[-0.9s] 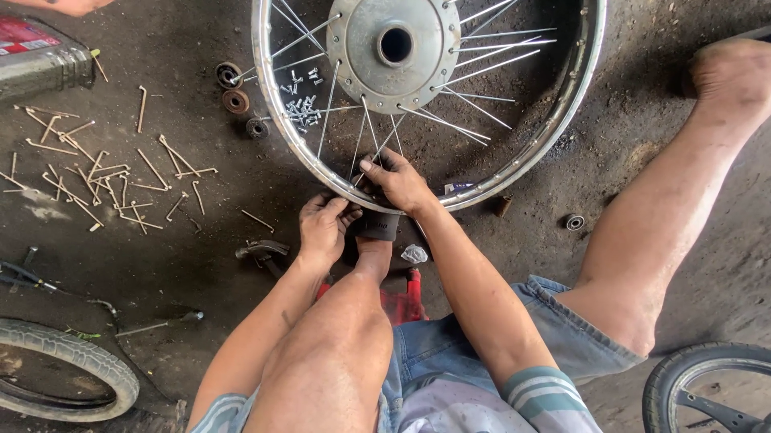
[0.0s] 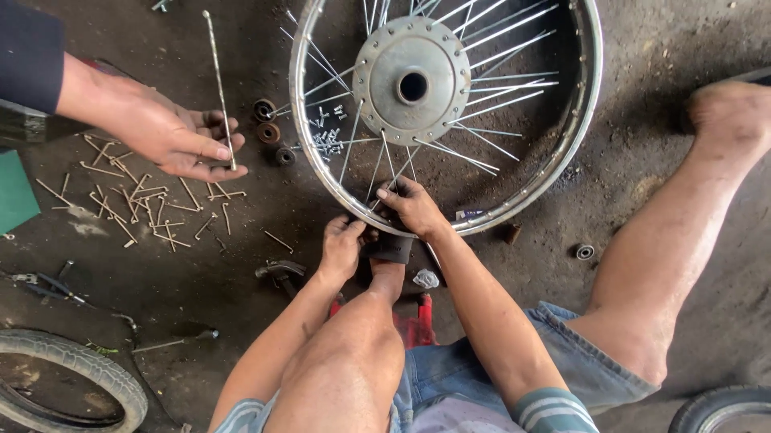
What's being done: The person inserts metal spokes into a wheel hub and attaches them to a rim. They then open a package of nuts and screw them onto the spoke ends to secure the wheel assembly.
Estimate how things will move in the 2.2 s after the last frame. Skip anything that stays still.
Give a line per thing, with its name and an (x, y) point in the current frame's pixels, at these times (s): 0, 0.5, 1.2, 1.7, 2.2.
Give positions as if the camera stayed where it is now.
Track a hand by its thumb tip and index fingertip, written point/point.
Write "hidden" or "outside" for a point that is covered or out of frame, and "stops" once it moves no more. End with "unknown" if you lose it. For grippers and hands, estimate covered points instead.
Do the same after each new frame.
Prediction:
right hand: (380, 192)/(383, 194) (372, 213)/(381, 199) stops

